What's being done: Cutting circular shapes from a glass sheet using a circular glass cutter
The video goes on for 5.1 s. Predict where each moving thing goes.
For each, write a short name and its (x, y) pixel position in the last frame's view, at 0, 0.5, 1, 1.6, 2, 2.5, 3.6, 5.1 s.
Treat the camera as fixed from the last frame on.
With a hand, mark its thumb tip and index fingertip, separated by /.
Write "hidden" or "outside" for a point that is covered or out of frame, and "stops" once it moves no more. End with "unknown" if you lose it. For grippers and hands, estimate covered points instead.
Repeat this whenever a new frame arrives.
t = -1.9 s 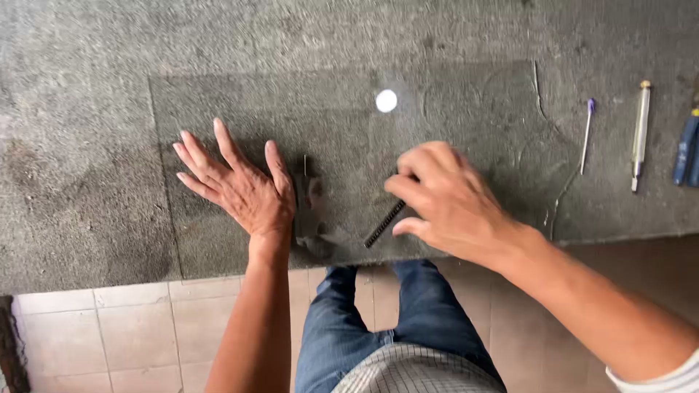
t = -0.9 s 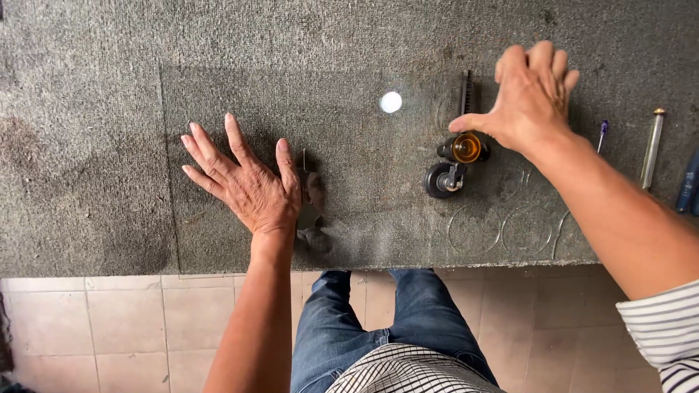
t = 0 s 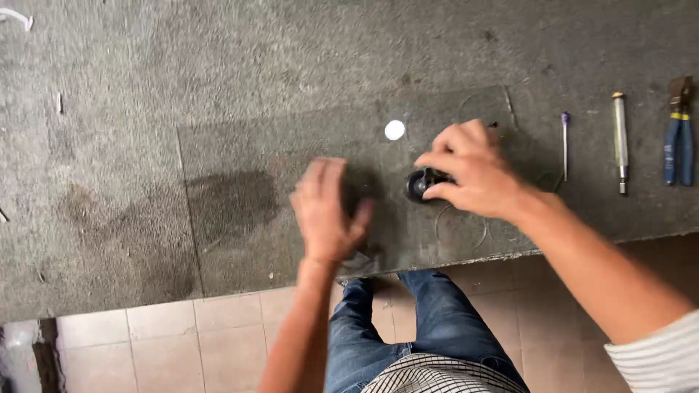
black circular glass cutter with amber knob: (442, 175) (453, 161) (445, 178) (325, 179) (310, 185) (312, 184) (443, 239) (446, 255)
pen-style glass cutter with brass cap: (621, 141) (621, 141) (621, 141) (497, 191) (468, 204) (586, 166) (615, 152) (615, 152)
left hand: (369, 207)/(343, 162) (426, 207)/(414, 187) (452, 205)/(435, 187) (342, 201)/(334, 194) (331, 206)/(321, 200) (327, 208)/(323, 195) (424, 261)/(419, 220) (412, 247)/(405, 228)
right hand: (424, 197)/(419, 164) (405, 182)/(417, 176) (576, 145)/(600, 138) (512, 205)/(513, 201) (478, 217)/(481, 209) (590, 190)/(591, 187) (498, 219)/(491, 223) (494, 257)/(499, 248)

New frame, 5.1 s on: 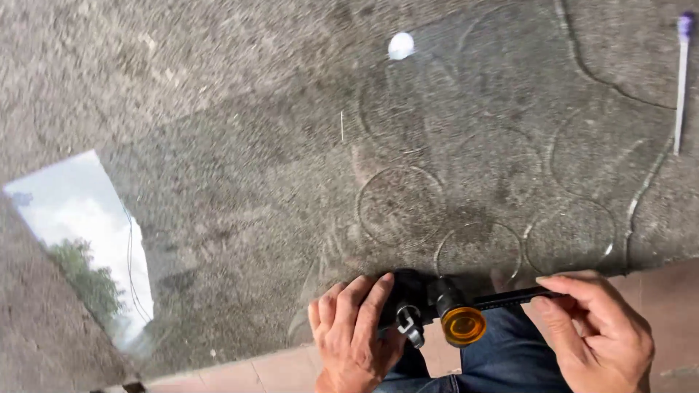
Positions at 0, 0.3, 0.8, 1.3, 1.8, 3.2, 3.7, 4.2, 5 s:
black circular glass cutter with amber knob: (457, 312) (456, 307) (462, 301) (457, 296) (452, 294) (414, 318) (428, 302) (439, 305) (461, 309)
left hand: (397, 318)/(387, 277) (394, 316)/(384, 278) (410, 325)/(383, 271) (410, 325)/(394, 274) (421, 356)/(397, 285) (407, 317)/(393, 275) (407, 307)/(398, 282) (534, 328)/(535, 305) (213, 295)/(134, 283)
right hand: (539, 296)/(546, 283) (532, 284)/(534, 264) (532, 278)/(531, 262) (524, 277)/(527, 264) (523, 268)/(525, 254) (384, 356)/(401, 332) (404, 291)/(440, 289) outside (554, 302)/(552, 286)

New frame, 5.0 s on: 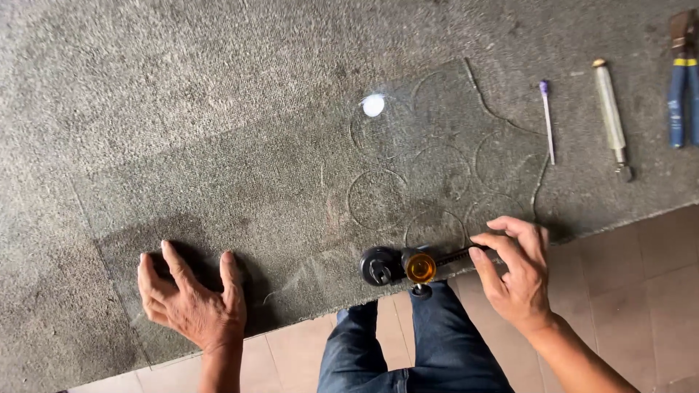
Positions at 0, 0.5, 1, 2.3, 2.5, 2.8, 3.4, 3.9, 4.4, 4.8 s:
black circular glass cutter with amber knob: (417, 265) (415, 291) (412, 292) (333, 326) (345, 310) (328, 300) (407, 235) (428, 253) (416, 267) (394, 277)
right hand: (477, 250)/(476, 240) (465, 253)/(469, 249) (466, 262)/(469, 255) (332, 344)/(330, 333) (312, 325)/(325, 332) (326, 298)/(309, 281) (405, 215)/(443, 172) (431, 253)/(483, 231) (443, 249)/(455, 228) (366, 277)/(372, 262)

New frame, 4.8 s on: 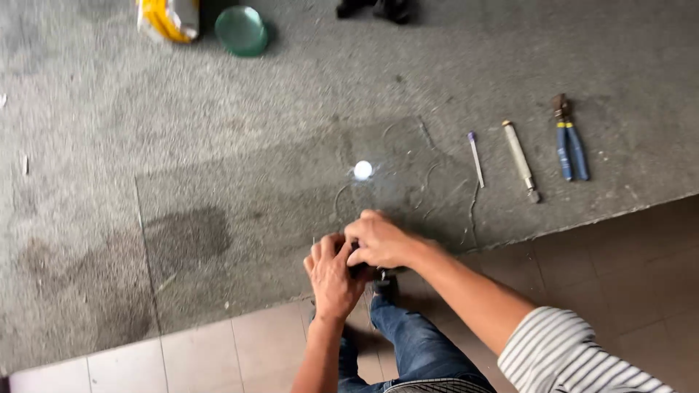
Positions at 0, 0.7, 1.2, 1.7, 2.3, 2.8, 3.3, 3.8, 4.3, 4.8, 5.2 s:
black circular glass cutter with amber knob: (369, 262) (372, 241) (261, 237) (250, 240) (261, 228) (326, 195) (333, 157) (334, 157) (333, 172) (336, 161) (339, 164)
pen-style glass cutter with brass cap: (521, 160) (523, 159) (418, 249) (388, 280) (513, 189) (509, 177) stops
left hand: (371, 271)/(356, 241) (365, 268)/(359, 254) (273, 249)/(264, 246) (256, 249)/(258, 247) (268, 252)/(268, 240) (321, 222)/(322, 206) (314, 186)/(313, 151) (318, 181)/(297, 141) (317, 172)/(305, 148) (321, 169)/(306, 152) (327, 170)/(307, 148)
right hand: (348, 262)/(353, 251) (514, 167)/(534, 167) (434, 257)/(434, 252) (395, 294)/(396, 285) (516, 205)/(518, 201) (399, 160)/(396, 148) (373, 132)/(370, 139) (375, 143)/(373, 145) (379, 192)/(379, 192) (386, 170)/(386, 164) (388, 157)/(388, 155)

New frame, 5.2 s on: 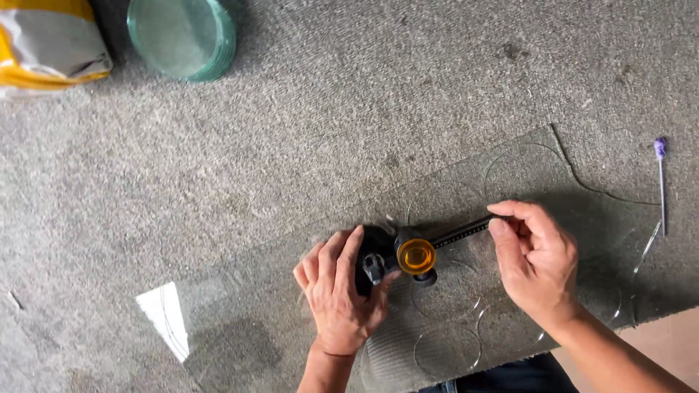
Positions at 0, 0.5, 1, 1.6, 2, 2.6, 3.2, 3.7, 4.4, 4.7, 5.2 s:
black circular glass cutter with amber knob: (414, 255) (412, 250) (414, 245) (407, 266) (379, 261) (395, 258) (412, 256) (411, 263) (415, 256) (418, 277) (347, 313)
left hand: (397, 275)/(356, 229) (393, 280)/(355, 232) (388, 276)/(361, 238) (388, 277)/(364, 235) (387, 271)/(366, 231) (387, 271)/(367, 234) (231, 330)/(172, 334) (253, 295)/(204, 290) (255, 304)/(207, 293) (252, 312)/(199, 304) (229, 334)/(177, 325)
right hand: (496, 223)/(493, 212) (500, 218)/(491, 208) (501, 214)/(489, 208) (407, 289)/(413, 268) (354, 297)/(377, 270) (352, 242)/(390, 249) (494, 238)/(506, 227) (489, 256)/(505, 242) (488, 240)/(485, 237) (466, 296)/(476, 300) (331, 366)/(335, 367)

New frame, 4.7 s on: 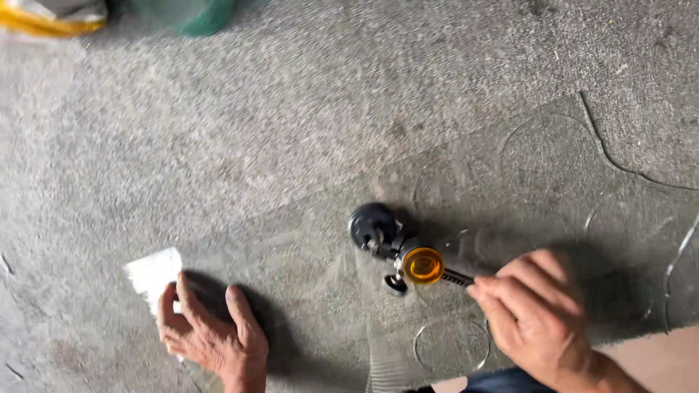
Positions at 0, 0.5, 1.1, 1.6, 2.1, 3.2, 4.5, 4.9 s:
black circular glass cutter with amber knob: (415, 260) (331, 290) (341, 290) (365, 189) (431, 192) (393, 246) (298, 313) (265, 328)
pen-style glass cutter with brass cap: outside outside outside outside outside outside (583, 226) (429, 282)
left hand: (234, 289)/(179, 276) (207, 309)/(153, 296) (205, 306)/(146, 299) (208, 308)/(145, 300) (221, 297)/(151, 292) (357, 280)/(289, 237) (313, 339)/(290, 326) (281, 352)/(268, 345)
right hand: (467, 283)/(478, 288) (310, 349)/(315, 351) (343, 301)/(283, 262) (331, 164)/(325, 76) (456, 190)/(505, 130) (386, 237)/(381, 189) (594, 261)/(602, 247) (455, 287)/(461, 283)

